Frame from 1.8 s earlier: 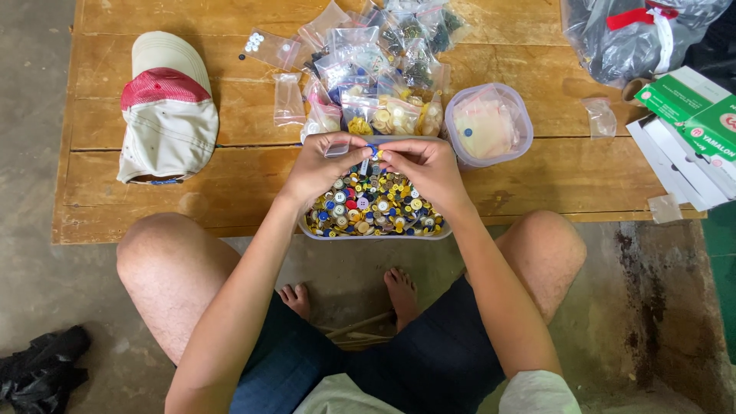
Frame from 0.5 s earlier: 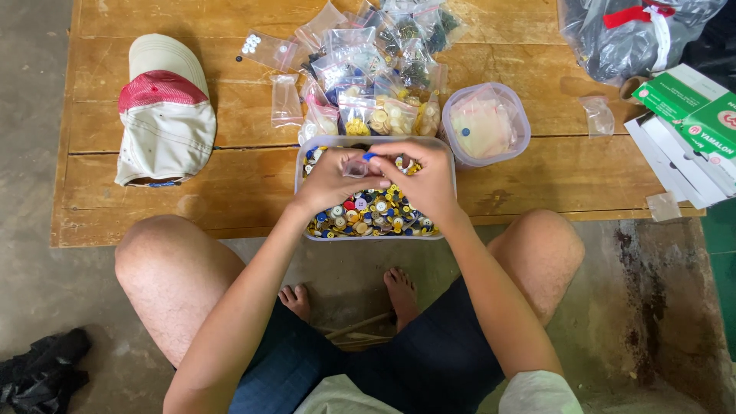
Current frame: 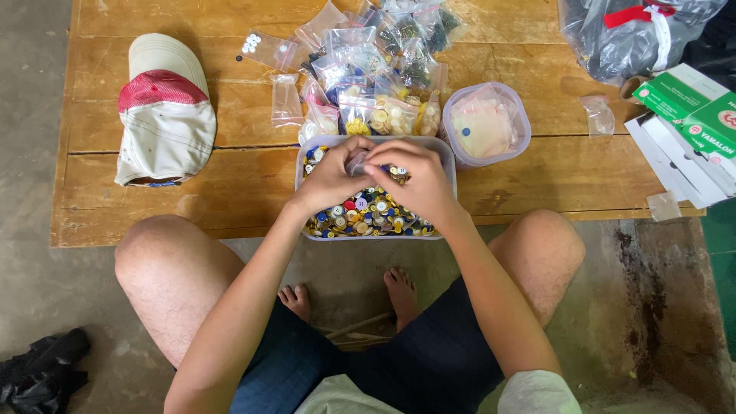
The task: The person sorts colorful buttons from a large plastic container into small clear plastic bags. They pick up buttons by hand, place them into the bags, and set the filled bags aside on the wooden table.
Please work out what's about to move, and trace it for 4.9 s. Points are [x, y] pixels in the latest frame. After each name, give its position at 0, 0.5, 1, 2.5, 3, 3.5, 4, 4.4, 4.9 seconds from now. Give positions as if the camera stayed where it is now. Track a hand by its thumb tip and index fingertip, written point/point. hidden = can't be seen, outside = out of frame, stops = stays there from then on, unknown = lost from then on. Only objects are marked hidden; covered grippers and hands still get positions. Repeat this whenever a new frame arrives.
small clear zip bag with blue buttons: [357, 164] [350, 147] [356, 160] [363, 163] [343, 142] [342, 141] [336, 141] [359, 170] [359, 180]
small dark blue button: hidden [387, 212] [384, 172] hidden hidden hidden hidden hidden hidden
left hand: [379, 177]/[380, 153] [369, 158]/[363, 147] [376, 173]/[378, 161] [387, 170]/[388, 157] [367, 145]/[357, 150] [363, 138]/[359, 140] [356, 143]/[352, 142] [368, 180]/[373, 167] [361, 195]/[364, 185]
right hand: [369, 168]/[363, 164] [389, 226]/[392, 210] [379, 176]/[374, 169] [384, 155]/[374, 141] [419, 196]/[420, 187] [379, 189]/[366, 178] [376, 195]/[372, 187] [386, 189]/[383, 185] [381, 187]/[376, 184]

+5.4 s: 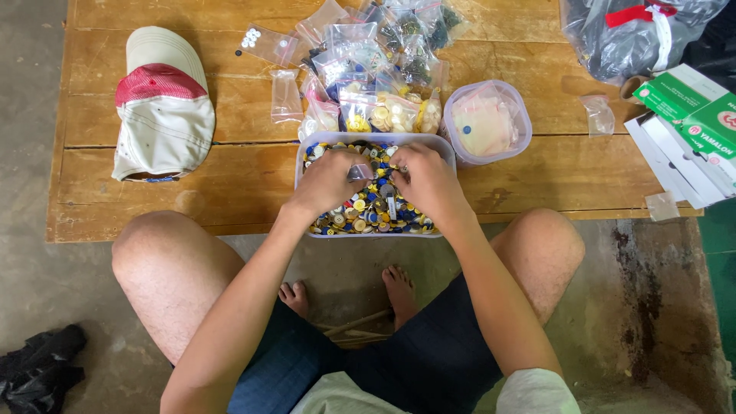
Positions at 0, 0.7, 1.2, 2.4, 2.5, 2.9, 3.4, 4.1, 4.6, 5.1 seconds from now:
small clear zip bag with blue buttons: [360, 173] [366, 191] [363, 171] [351, 154] [351, 155] [357, 160] [365, 166] [362, 160] [340, 150] [335, 150]
left hand: [365, 183]/[373, 175] [368, 200]/[374, 195] [374, 181]/[381, 175] [381, 171]/[380, 157] [380, 173]/[378, 161] [382, 179]/[377, 149] [377, 173]/[378, 175] [383, 165]/[380, 155] [360, 129]/[363, 135] [341, 129]/[350, 127]
right hand: [394, 175]/[393, 167] [411, 184]/[409, 178] [403, 194]/[398, 188] [383, 173]/[381, 168] [385, 174]/[379, 169] [383, 174]/[378, 171] [381, 159]/[375, 155] [400, 146]/[387, 135] [422, 189]/[424, 187] [379, 178]/[371, 177]

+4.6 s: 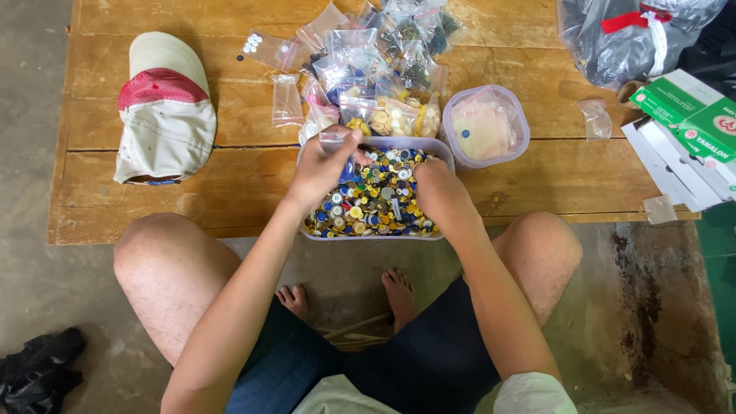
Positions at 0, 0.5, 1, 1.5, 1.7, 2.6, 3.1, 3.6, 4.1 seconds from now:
small clear zip bag with blue buttons: [339, 154] [335, 154] [321, 134] [317, 135] [324, 136] stops
left hand: [359, 133]/[362, 139] [341, 133]/[349, 131] [313, 105]/[331, 111] [324, 111]/[330, 117] [337, 120]/[341, 125] [332, 115]/[344, 123] [333, 115]/[345, 123] [330, 113]/[344, 121] [336, 119]/[348, 128]
right hand: [421, 193]/[423, 191] [378, 181]/[371, 180] [335, 213]/[331, 198] [356, 195]/[352, 189] [365, 175]/[363, 167] [341, 195]/[338, 191] [333, 211]/[327, 209] [378, 153]/[373, 137] [329, 209]/[322, 206]

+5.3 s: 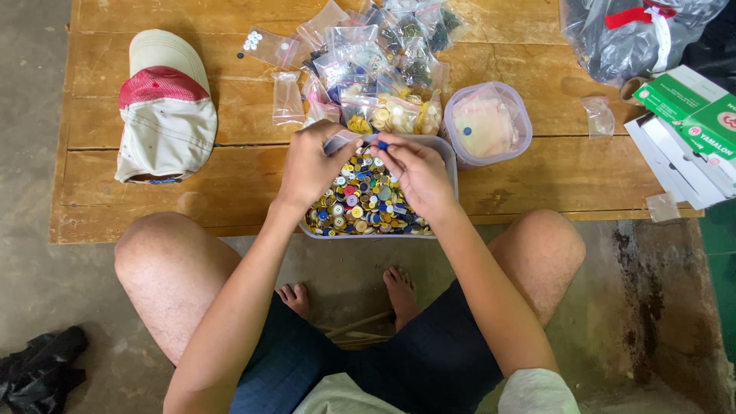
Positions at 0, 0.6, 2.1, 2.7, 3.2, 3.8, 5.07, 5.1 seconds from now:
small clear zip bag with blue buttons: [340, 143] [358, 152] [356, 160] [348, 164] [356, 177] [350, 174] stops
small blue button: hidden hidden hidden hidden hidden [387, 205] [374, 185] [373, 183]
left hand: [353, 143]/[354, 140] [379, 161]/[373, 155] [368, 169]/[371, 159] [351, 173]/[360, 165] [354, 190]/[368, 174] [348, 182]/[360, 174] [369, 188]/[372, 183] [369, 186]/[374, 181]
right hand: [389, 149]/[380, 134] [383, 146]/[374, 134] [376, 165]/[370, 157] [399, 164]/[388, 158] [386, 180]/[383, 175] [387, 213]/[384, 203] [378, 194]/[378, 190] [377, 191]/[376, 186]

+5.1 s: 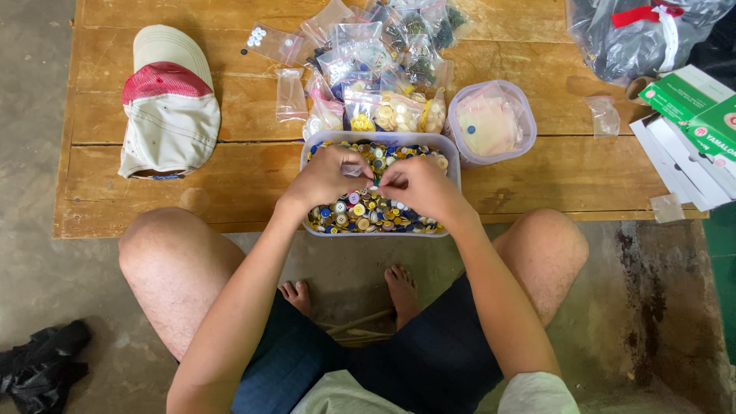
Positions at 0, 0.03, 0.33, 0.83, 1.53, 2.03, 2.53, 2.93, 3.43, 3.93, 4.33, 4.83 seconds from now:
small clear zip bag with blue buttons: [352, 169] [352, 168] [347, 156] [353, 159] [359, 172] [352, 151] [355, 163] [352, 159] [346, 151] [344, 147] [342, 147] [361, 163]
small blue button: [376, 183] [376, 182] [377, 163] [385, 157] hidden hidden hidden hidden hidden hidden hidden hidden
small blue and silver button: hidden hidden hidden hidden hidden hidden hidden [374, 170] [378, 158] [378, 158] [377, 155] [372, 158]
left hand: [371, 187]/[374, 181] [372, 185]/[376, 179] [375, 167]/[378, 156] [377, 171]/[375, 166] [379, 193]/[377, 180] [375, 148]/[376, 151] [377, 169]/[370, 170] [377, 173]/[372, 172] [377, 156]/[376, 155] [375, 160]/[372, 148] [373, 154]/[371, 145] [381, 175]/[376, 174]
right hand: [380, 193]/[380, 188] [380, 190]/[379, 184] [381, 172]/[380, 157] [390, 160]/[386, 151] [372, 173]/[359, 166] [394, 153]/[393, 146] [370, 213]/[368, 203] [377, 179]/[372, 165] [383, 164]/[378, 157] [385, 160]/[374, 153] [385, 160]/[379, 151] [381, 157]/[371, 149]

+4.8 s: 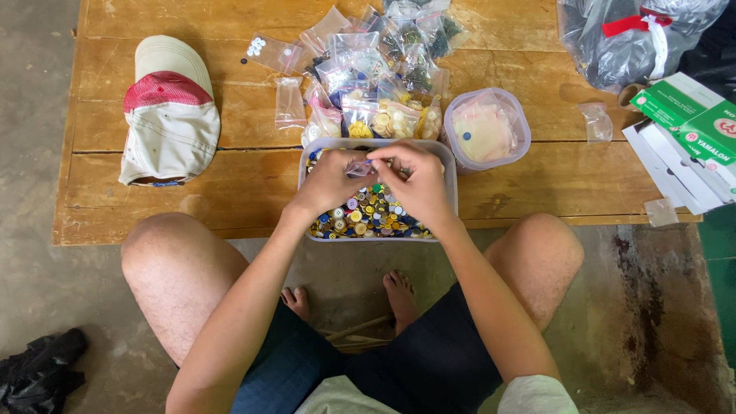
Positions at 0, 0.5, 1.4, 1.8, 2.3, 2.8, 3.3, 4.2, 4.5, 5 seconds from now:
small clear zip bag with blue buttons: [359, 168] [349, 154] [378, 202] [374, 200] [358, 174] [351, 164] [343, 161] [346, 165] stops
left hand: [379, 179]/[374, 179] [372, 160]/[358, 154] [391, 221]/[394, 205] [382, 211]/[386, 202] [377, 180]/[380, 174] [371, 170]/[376, 164] [351, 168]/[362, 157] [363, 171]/[368, 165] [365, 172]/[371, 161] [344, 179]/[357, 170]
right hand: [378, 161]/[368, 153] [402, 168]/[390, 142] [397, 225]/[397, 221] [386, 226]/[387, 220] [382, 190]/[377, 178] [378, 181]/[377, 159] [383, 180]/[375, 173] [378, 174]/[374, 167] [379, 175]/[372, 165] [385, 173]/[383, 164]

